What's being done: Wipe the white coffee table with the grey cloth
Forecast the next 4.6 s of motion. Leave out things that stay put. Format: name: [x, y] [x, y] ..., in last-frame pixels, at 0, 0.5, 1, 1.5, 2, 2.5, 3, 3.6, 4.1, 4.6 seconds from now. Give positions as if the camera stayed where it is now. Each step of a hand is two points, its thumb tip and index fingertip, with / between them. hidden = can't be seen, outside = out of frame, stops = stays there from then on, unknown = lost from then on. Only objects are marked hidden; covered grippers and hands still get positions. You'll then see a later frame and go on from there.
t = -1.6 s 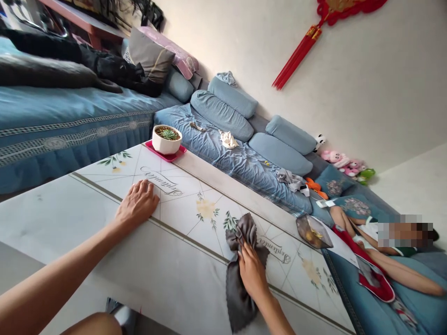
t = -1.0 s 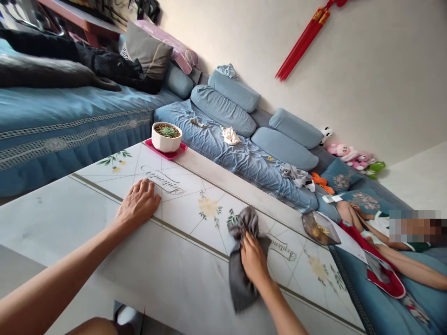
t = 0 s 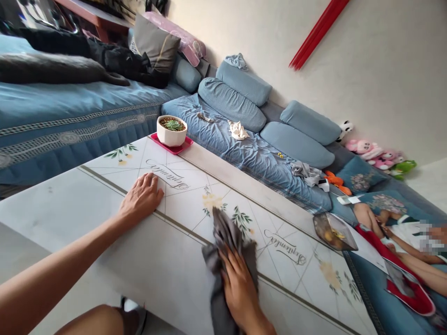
grey cloth: [229, 265] [207, 189] [269, 251] [254, 285] [184, 259] [227, 234] [209, 294] [249, 312] [181, 283] [234, 219]
right hand: [228, 263]/[221, 243] [201, 183]/[202, 173] [259, 237]/[259, 223] [246, 290]/[244, 265] [182, 250]/[178, 232] [217, 229]/[218, 216] [195, 322]/[188, 293] outside/[233, 311] [172, 302]/[164, 275] [224, 209]/[228, 201]

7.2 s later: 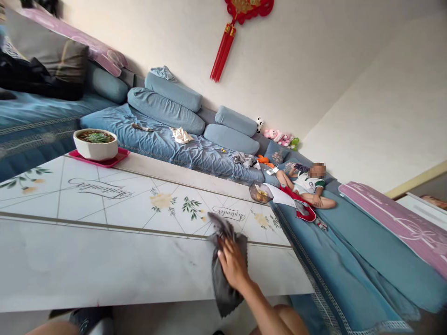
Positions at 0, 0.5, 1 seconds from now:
grey cloth: [228, 261] [219, 268] [195, 258]
right hand: [218, 249]/[215, 235] [210, 265]/[206, 249] [191, 257]/[186, 241]

